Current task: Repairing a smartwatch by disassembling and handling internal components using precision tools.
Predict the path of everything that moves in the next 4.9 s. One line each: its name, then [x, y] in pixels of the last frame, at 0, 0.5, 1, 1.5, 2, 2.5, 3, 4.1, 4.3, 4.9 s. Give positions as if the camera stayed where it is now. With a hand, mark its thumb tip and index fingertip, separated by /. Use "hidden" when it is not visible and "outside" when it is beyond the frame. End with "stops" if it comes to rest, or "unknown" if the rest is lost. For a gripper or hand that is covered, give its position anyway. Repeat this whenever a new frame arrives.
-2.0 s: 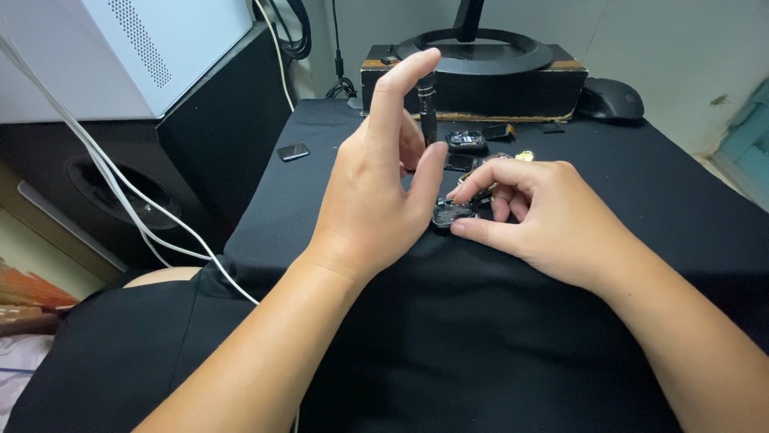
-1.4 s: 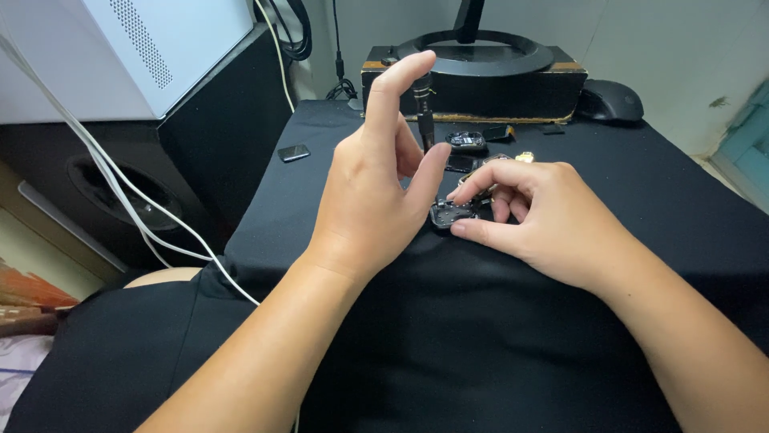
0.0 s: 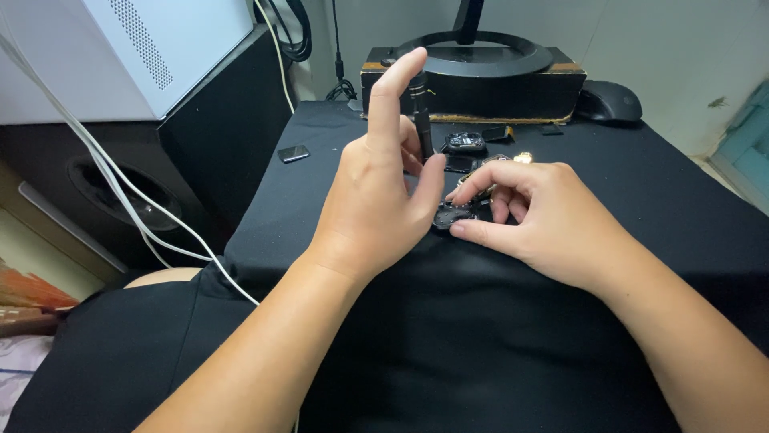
black precision screwdriver: [424, 135] [417, 134] [415, 132] [414, 135] [387, 121] [356, 129] [327, 123] [410, 137] stops
left hand: [435, 164]/[418, 58] [439, 155]/[397, 58] [432, 148]/[392, 52] [436, 154]/[399, 63] [406, 128]/[343, 52] [372, 131]/[354, 119] [340, 112]/[320, 107] [424, 149]/[397, 65] [423, 151]/[399, 65] [427, 149]/[406, 61]
right hand: [456, 235]/[456, 211] [456, 236]/[453, 212] [452, 236]/[446, 223] [451, 236]/[447, 223] [453, 233]/[449, 223] [453, 232]/[448, 221] [454, 236]/[448, 225] [455, 230]/[451, 216] stops

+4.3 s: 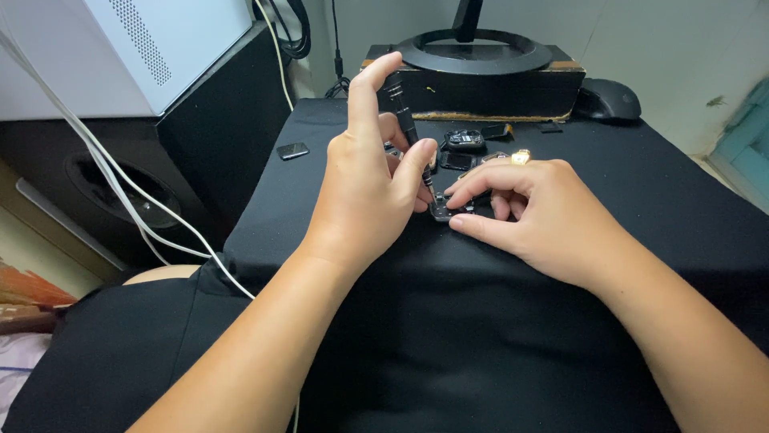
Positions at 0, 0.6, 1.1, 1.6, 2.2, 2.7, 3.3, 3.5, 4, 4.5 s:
black precision screwdriver: [411, 133] [414, 132] [418, 134] [422, 134] [433, 137] stops
left hand: [423, 147]/[400, 62] [427, 146]/[406, 57] [426, 147]/[410, 56] [431, 147]/[417, 55] [440, 154]/[439, 56] [436, 148]/[435, 60] [443, 148]/[437, 60] [438, 151]/[432, 56] stops

